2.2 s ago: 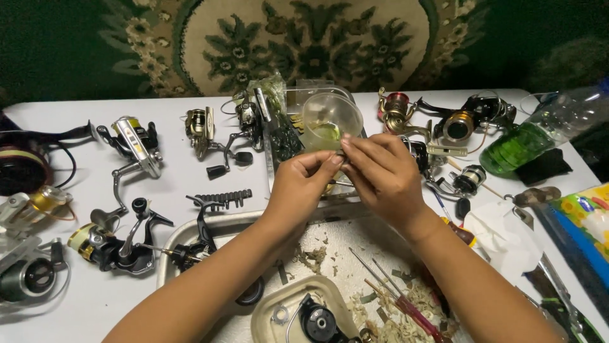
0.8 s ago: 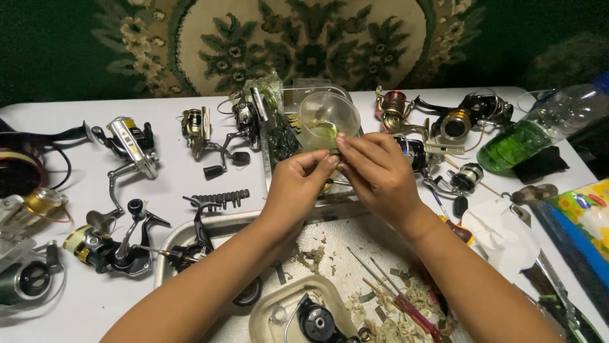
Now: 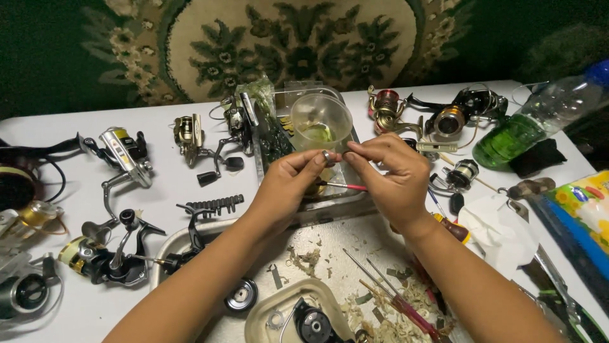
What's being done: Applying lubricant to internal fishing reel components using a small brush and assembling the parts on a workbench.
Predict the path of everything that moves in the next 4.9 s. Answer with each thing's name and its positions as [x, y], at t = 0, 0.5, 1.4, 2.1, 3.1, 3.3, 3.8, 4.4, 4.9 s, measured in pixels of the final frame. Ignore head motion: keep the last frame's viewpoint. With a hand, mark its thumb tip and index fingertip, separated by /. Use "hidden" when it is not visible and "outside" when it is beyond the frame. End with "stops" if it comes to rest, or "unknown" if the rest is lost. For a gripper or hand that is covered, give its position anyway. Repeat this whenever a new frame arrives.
left hand: [324, 153]/[335, 148] [328, 161]/[336, 157] [326, 162]/[333, 163] [328, 158]/[333, 159] [327, 164]/[335, 162] [327, 158]/[335, 156] [326, 160]/[335, 159] [331, 156]/[337, 158] [314, 152]/[322, 147]
right hand: [344, 152]/[348, 145] [335, 157]/[334, 149] [331, 164]/[331, 152] [329, 161]/[328, 151] [326, 166]/[327, 150] [325, 165]/[330, 158] [327, 164]/[331, 154] [327, 166]/[333, 156] [333, 158]/[339, 157]

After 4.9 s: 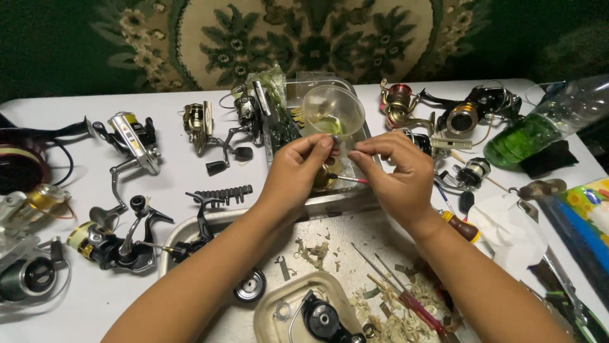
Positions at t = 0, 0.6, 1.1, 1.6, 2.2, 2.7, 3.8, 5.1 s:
small metal ring-shaped reel part: [335, 143] [331, 143] [336, 147] [344, 150] [321, 132] [329, 146] [347, 155] [350, 157]
left hand: [329, 144]/[336, 140] [329, 146]/[339, 133] [332, 148]/[341, 140] [335, 151]/[343, 146] [316, 135]/[318, 129] [330, 147]/[329, 144] [341, 163]/[344, 156] [342, 159]/[345, 153]
right hand: [349, 151]/[356, 151] [362, 144]/[361, 139] [357, 147]/[356, 143] [355, 149]/[353, 145] [354, 144]/[350, 133] [365, 142]/[361, 136] [369, 156]/[371, 148] [353, 159]/[355, 150]

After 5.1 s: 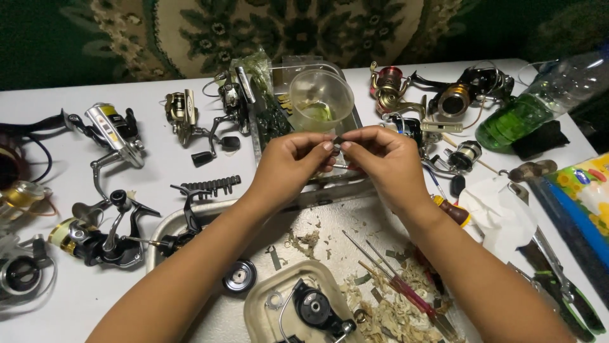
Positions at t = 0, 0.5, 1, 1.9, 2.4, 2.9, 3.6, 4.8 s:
left hand: [329, 146]/[333, 140] [325, 143]/[331, 134] [319, 138]/[327, 126] [330, 151]/[335, 146] [330, 146]/[334, 149] [329, 150]/[332, 143] [328, 147]/[334, 146] [330, 150]/[335, 147]
right hand: [340, 146]/[343, 137] [345, 146]/[339, 139] [351, 145]/[346, 143] [346, 152]/[339, 154] [346, 151]/[341, 151] [341, 152]/[343, 140] [339, 155]/[343, 148] [336, 158]/[341, 154]

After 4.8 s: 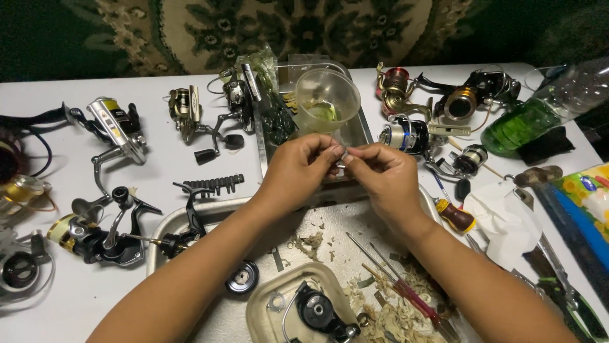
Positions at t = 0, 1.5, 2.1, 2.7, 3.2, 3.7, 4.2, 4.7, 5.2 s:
right hand: [342, 159]/[347, 155] [345, 156]/[348, 140] [350, 154]/[353, 135] [348, 155]/[349, 144] [349, 154]/[350, 148] [350, 153]/[351, 147] [348, 153]/[351, 146] [343, 159]/[344, 153] [339, 162]/[344, 154]

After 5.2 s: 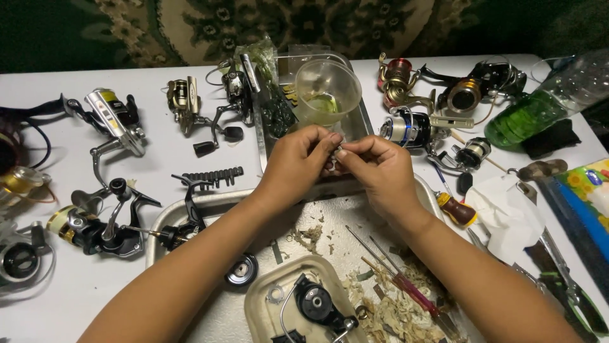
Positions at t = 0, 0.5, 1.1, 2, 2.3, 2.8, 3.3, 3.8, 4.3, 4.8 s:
small metal ring-shaped reel part: [339, 149] [344, 143] [341, 150] [342, 148] [346, 145] stops
left hand: [341, 138]/[342, 149] [348, 144]/[347, 147] [348, 140]/[346, 154] [345, 139]/[345, 146] [343, 139]/[338, 133] [332, 132]/[327, 115] [335, 142]/[338, 135] [332, 140]/[336, 131] [332, 142]/[338, 138] [336, 142]/[340, 137]
right hand: [340, 155]/[345, 147] [345, 148]/[349, 144] [337, 156]/[345, 152] [342, 153]/[349, 148] [350, 149]/[353, 144] [356, 142]/[357, 134] [352, 145]/[353, 135] [350, 145]/[352, 126] [350, 145]/[351, 132] [353, 143]/[353, 136]

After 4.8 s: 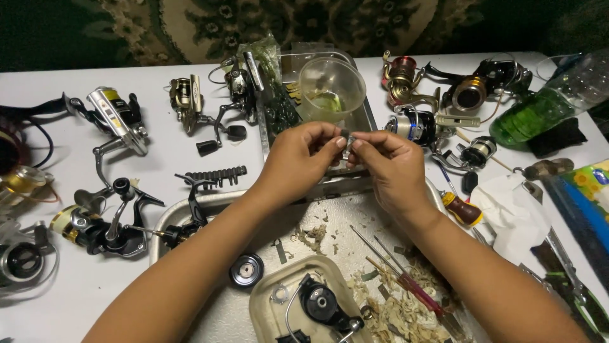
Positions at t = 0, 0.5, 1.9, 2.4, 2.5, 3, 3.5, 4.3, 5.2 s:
right hand: [356, 141]/[356, 134] [357, 142]/[359, 133] [347, 149]/[350, 140] [350, 146]/[351, 137] [352, 144]/[353, 136] [356, 143]/[357, 137] [352, 146]/[354, 143] [339, 155]/[344, 151] [350, 148]/[354, 130]

